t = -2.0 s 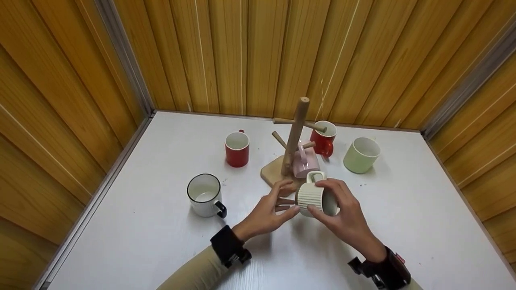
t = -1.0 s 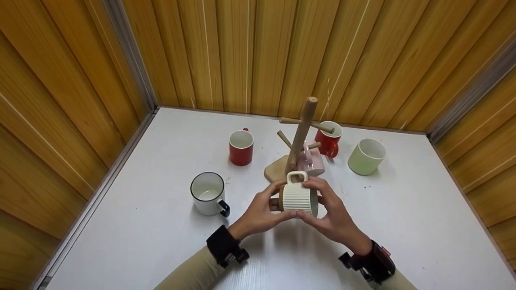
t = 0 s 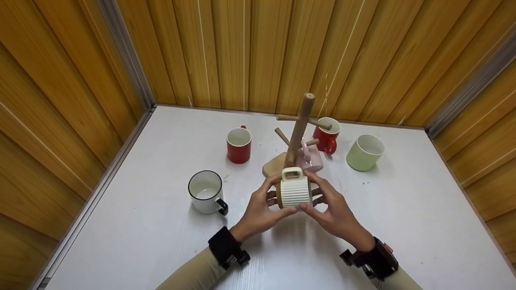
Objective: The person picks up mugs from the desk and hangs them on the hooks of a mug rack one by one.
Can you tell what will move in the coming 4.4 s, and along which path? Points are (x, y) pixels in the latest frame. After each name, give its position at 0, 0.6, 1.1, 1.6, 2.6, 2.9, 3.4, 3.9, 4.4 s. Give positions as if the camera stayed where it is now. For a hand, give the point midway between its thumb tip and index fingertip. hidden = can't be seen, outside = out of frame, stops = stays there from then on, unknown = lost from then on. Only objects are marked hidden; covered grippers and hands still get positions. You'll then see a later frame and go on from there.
cream ribbed mug: (294, 191) (298, 187) (297, 185) (297, 183) (296, 180) (296, 179) (295, 177) stops
left hand: (296, 195) (295, 192) (293, 189) (293, 187) (293, 185) (292, 184) (291, 181) stops
right hand: (306, 191) (308, 186) (307, 184) (305, 181) (304, 178) (304, 177) (303, 176) stops

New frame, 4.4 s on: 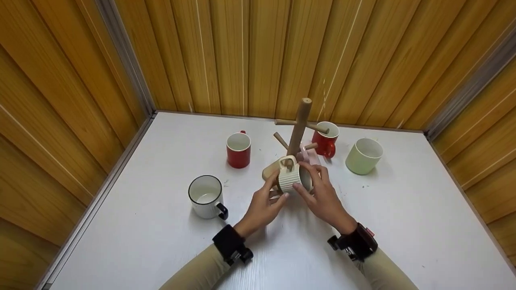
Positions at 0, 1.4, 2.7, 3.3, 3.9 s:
left hand: (288, 184) (289, 184) (289, 183) (287, 168) (286, 150)

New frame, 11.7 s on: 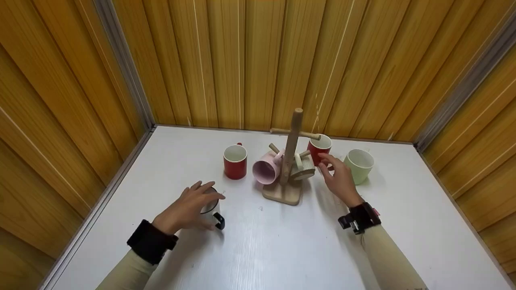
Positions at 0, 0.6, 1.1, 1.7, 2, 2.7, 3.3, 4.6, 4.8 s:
white mug with black handle: hidden (209, 212) (209, 211) (216, 204) (230, 201) (254, 199) (276, 198) (286, 196) (286, 195)

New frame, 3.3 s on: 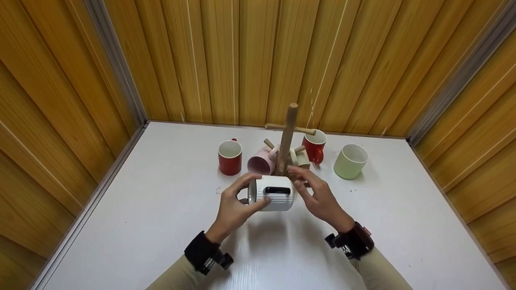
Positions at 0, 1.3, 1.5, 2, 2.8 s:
white mug with black handle: (272, 193) (281, 191) (282, 191) (284, 189) (288, 188)
left hand: (270, 191) (275, 184) (275, 184) (278, 188) (283, 192)
right hand: (295, 178) (293, 189) (293, 188) (295, 185) (298, 182)

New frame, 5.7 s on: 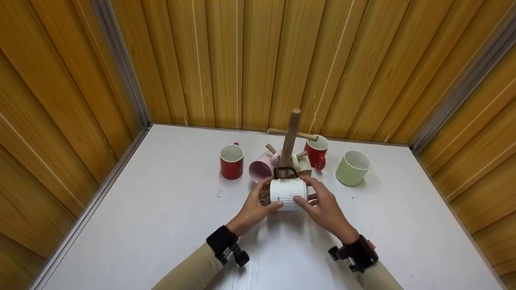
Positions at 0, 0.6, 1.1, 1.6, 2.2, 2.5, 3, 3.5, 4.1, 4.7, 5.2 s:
left hand: (282, 193) (282, 193) (282, 194) (282, 194) (283, 195) (282, 196) (281, 196) (279, 196) (274, 192) (273, 175) (288, 174)
right hand: (300, 190) (301, 190) (301, 189) (301, 189) (301, 189) (301, 189) (299, 190) (298, 190) (300, 190) (310, 183) (312, 164)

